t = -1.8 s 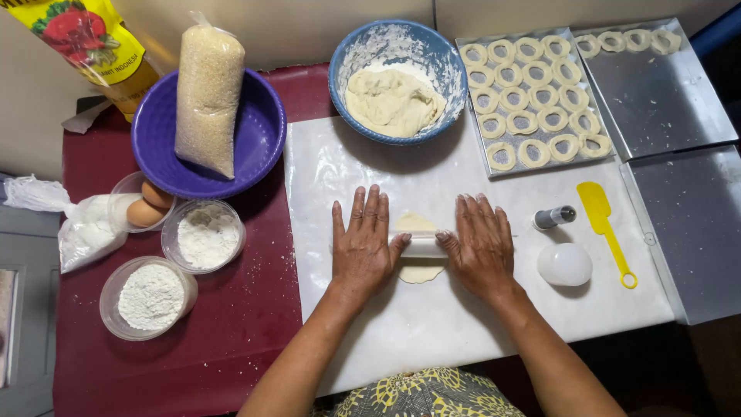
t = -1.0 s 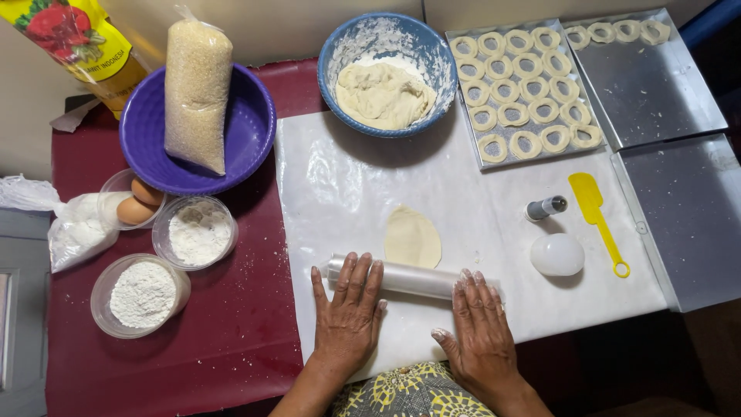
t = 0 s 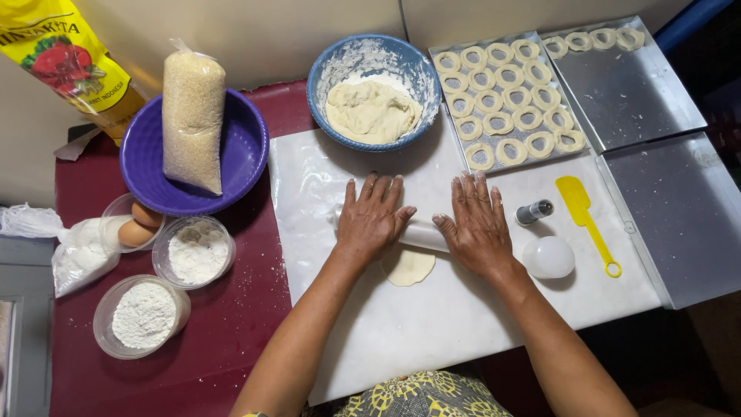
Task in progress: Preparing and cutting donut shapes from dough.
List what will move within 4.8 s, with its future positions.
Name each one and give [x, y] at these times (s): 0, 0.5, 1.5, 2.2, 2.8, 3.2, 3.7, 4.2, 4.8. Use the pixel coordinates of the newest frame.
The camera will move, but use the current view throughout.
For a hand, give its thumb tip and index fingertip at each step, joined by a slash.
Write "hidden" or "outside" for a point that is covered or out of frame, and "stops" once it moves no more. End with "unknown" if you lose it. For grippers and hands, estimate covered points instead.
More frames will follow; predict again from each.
plastic-wrapped rolling pin: [419, 234] [419, 218] [414, 273] [419, 218] [431, 196] [397, 221] [255, 285] stops
white plastic cup: [549, 257] [549, 257] [549, 257] [549, 257] [549, 257] [549, 257] [549, 257] [527, 251] [408, 254]
left hand: [412, 207]/[397, 178] [407, 177]/[394, 167] [396, 285]/[381, 243] [405, 185]/[389, 172] [418, 209]/[403, 188] [393, 246]/[370, 220] [265, 318]/[234, 309] [269, 302]/[232, 305] [283, 305]/[232, 285]
right hand: [437, 218]/[459, 180] [442, 194]/[458, 157] [426, 300]/[455, 252] [441, 196]/[455, 163] [469, 144]/[475, 125] [502, 185]/[506, 171] [566, 256]/[590, 243] [519, 267]/[550, 231] [419, 279]/[417, 230]

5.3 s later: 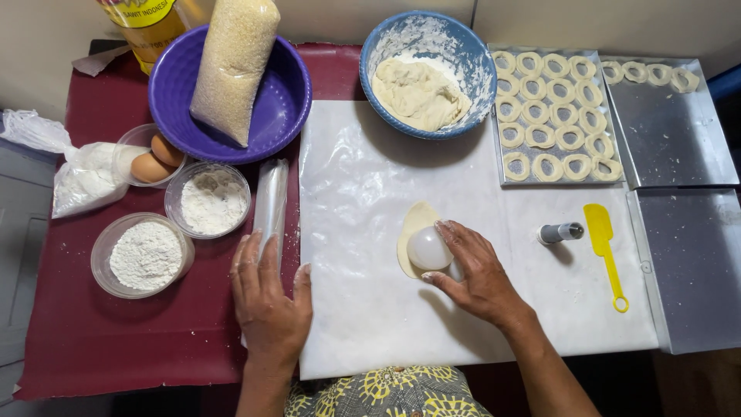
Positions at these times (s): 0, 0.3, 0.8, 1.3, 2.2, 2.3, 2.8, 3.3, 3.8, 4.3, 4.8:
white plastic cup: [430, 249] [426, 247] [419, 246] [416, 249] [414, 246] [415, 246] [416, 246] [417, 244] [417, 243] [416, 247] [433, 242]
left hand: [303, 267]/[269, 236] [373, 273]/[361, 240] [386, 279]/[372, 248] [379, 219]/[365, 184] [379, 197]/[363, 163] stops
right hand: [428, 278]/[439, 226] [433, 260]/[432, 219] [447, 266]/[408, 236] [446, 268]/[408, 237] [418, 266]/[428, 223] [423, 269]/[418, 222] [451, 252]/[409, 240] [415, 257]/[438, 227] [414, 254]/[444, 231] [449, 258]/[408, 244] [468, 252]/[423, 249]

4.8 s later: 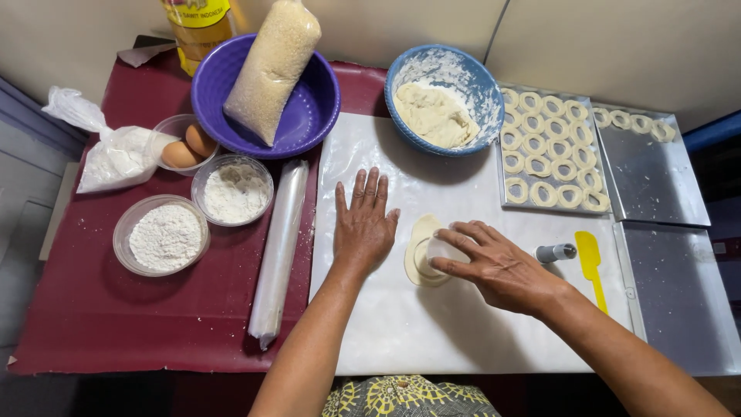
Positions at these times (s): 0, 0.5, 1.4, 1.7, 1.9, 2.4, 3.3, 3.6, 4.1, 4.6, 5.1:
white plastic cup: [446, 254] [536, 290] [539, 284] stops
small metal cylinder cutter: [556, 253] [556, 253] [562, 229] [535, 229] [472, 243] [444, 253] [441, 255] [439, 255] [438, 255] [437, 256] [438, 223]
right hand: [476, 268]/[434, 260] [528, 314]/[536, 264] [551, 234]/[573, 234] [528, 237]/[542, 209] [473, 251]/[481, 227] [446, 265]/[444, 241] [448, 260]/[450, 244] [447, 263]/[445, 244] [447, 260]/[451, 249] [455, 260]/[439, 248] [455, 269]/[471, 285]

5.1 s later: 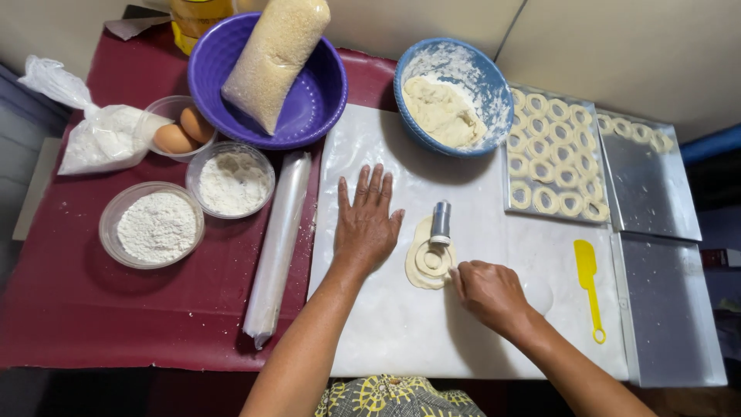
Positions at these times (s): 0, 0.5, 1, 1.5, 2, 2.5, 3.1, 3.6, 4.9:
small metal cylinder cutter: [440, 224] [442, 218] [442, 252] [444, 255] [439, 256] [438, 256] [472, 249] [547, 241] [542, 242]
left hand: [401, 206]/[387, 169] [402, 208]/[388, 171] [402, 208]/[388, 171] [402, 208]/[389, 171] [402, 208]/[389, 170] [404, 209]/[390, 171] [404, 208]/[392, 171] [405, 210]/[391, 172] [432, 244]/[432, 239]
right hand: [453, 271]/[469, 287] [437, 214]/[451, 198] [449, 261]/[443, 238] [456, 263]/[447, 244] [443, 263]/[453, 255] [446, 265]/[446, 250] [483, 263]/[473, 246] [554, 253]/[555, 229] [456, 247]/[459, 237]

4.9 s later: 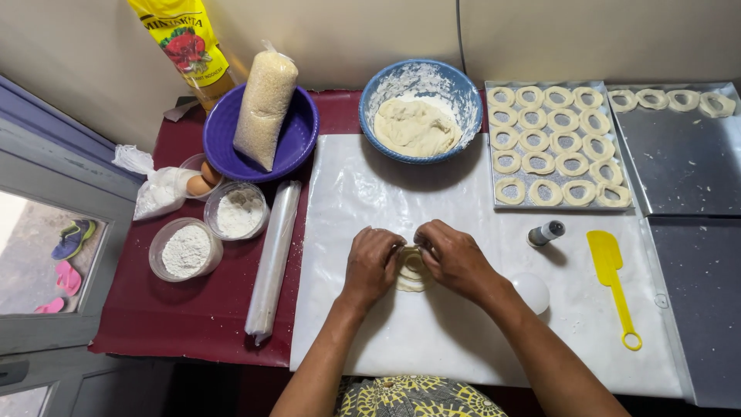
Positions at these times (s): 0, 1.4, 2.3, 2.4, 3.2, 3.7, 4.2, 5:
dough trimming scrap: [409, 250] [406, 301] [402, 303] [403, 303] [385, 303] [374, 295] [368, 285] [357, 270]
left hand: [403, 251]/[402, 247] [400, 315]/[396, 301] [404, 320]/[398, 286] [406, 319]/[397, 286] [386, 311]/[379, 294] [361, 283]/[375, 286] [340, 242]/[350, 244] [357, 277]/[361, 232]
right hand: [421, 251]/[422, 242] [421, 290]/[412, 279] [405, 268]/[408, 261] [407, 267]/[411, 260] [426, 260]/[427, 258] [371, 318]/[361, 304] [415, 307]/[405, 296] [433, 268]/[427, 252]

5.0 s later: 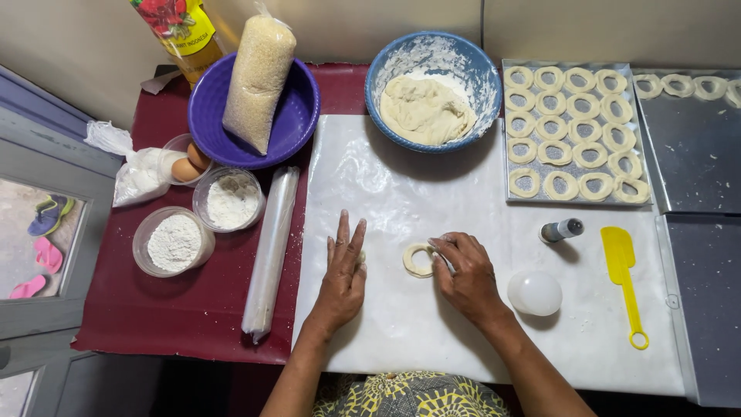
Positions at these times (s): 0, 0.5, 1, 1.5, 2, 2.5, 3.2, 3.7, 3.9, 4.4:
donut dough piece: [420, 259] [416, 263] [422, 264] [421, 264] [419, 265] [419, 269] [426, 291] [505, 251] [578, 220] [700, 136]
left hand: [360, 268]/[365, 222] [405, 263]/[403, 240] [412, 259]/[409, 248] [411, 256]/[404, 239] [411, 259]/[406, 251] [412, 266]/[409, 261] [403, 283]/[407, 272] [511, 238]/[514, 213] [601, 199]/[601, 184] [727, 112]/[721, 106]
right hand: [440, 259]/[434, 242] [422, 257]/[419, 244] [437, 256]/[430, 237] [435, 260]/[434, 239] [437, 262]/[440, 242] [436, 275]/[437, 266] [439, 303]/[438, 294] [531, 261]/[536, 244] [611, 227]/[614, 214] [740, 133]/outside

